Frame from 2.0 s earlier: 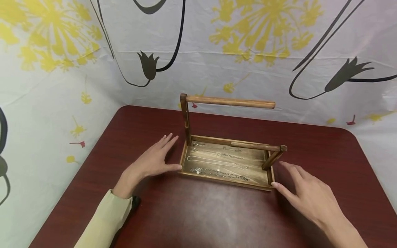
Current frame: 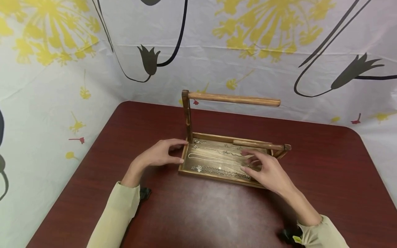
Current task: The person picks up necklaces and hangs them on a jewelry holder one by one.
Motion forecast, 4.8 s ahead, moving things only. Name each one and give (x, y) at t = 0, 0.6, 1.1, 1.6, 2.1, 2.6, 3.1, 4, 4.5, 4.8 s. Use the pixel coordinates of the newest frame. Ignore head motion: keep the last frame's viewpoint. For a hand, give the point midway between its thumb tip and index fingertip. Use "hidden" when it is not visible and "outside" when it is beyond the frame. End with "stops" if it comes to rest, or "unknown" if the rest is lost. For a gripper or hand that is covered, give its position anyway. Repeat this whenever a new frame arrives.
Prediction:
right hand: (245, 160) (241, 157) (238, 152) (236, 152) (234, 151) stops

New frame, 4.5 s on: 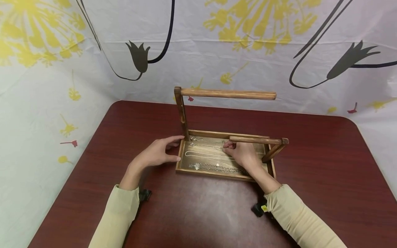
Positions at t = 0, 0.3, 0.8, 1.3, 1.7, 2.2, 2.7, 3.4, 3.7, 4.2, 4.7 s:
thin silver necklace with round pendants: (217, 148) (217, 148) (217, 148) (218, 147) (218, 147) (219, 147) (220, 148) (220, 152) (221, 154) (223, 155) (228, 154)

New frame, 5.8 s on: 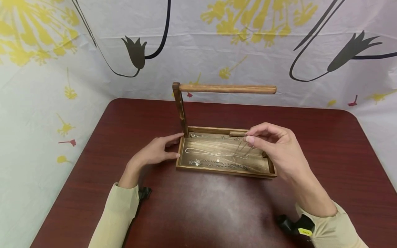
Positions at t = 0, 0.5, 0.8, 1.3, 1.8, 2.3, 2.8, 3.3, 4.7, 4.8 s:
thin silver necklace with round pendants: (241, 147) (250, 146) (254, 143) (264, 142) (276, 143) (293, 139) (300, 131) (306, 124) (296, 110) (294, 109)
right hand: (250, 137) (260, 133) (265, 131) (277, 132) (292, 129) (311, 122) (321, 113) (327, 105) (313, 86) (311, 85)

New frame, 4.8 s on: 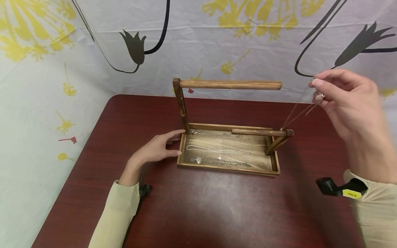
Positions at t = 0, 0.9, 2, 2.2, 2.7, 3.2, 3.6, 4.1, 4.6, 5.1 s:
thin silver necklace with round pendants: (300, 106) (287, 99) (272, 100) (268, 99) (263, 99) (254, 99) (243, 99) (229, 100) (217, 101) (212, 102)
right hand: (319, 81) (303, 73) (285, 68) (282, 67) (277, 68) (266, 68) (251, 68) (232, 68) (219, 71) (210, 72)

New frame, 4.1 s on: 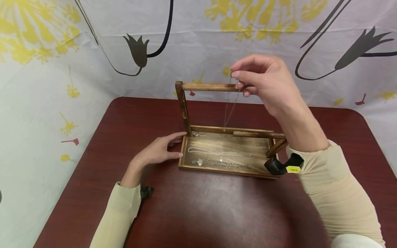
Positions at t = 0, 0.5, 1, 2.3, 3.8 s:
thin silver necklace with round pendants: (231, 102) (220, 103) (214, 105) (198, 111) (196, 113)
right hand: (235, 71) (222, 74) (213, 75) (199, 81) (212, 87)

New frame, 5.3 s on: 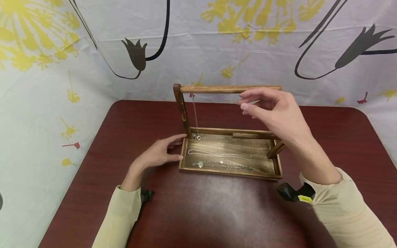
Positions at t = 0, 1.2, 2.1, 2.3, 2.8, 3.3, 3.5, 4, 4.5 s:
right hand: (244, 102) (256, 123) (256, 139) (254, 143) (253, 148) (251, 151) (251, 151) (249, 150) (246, 148)

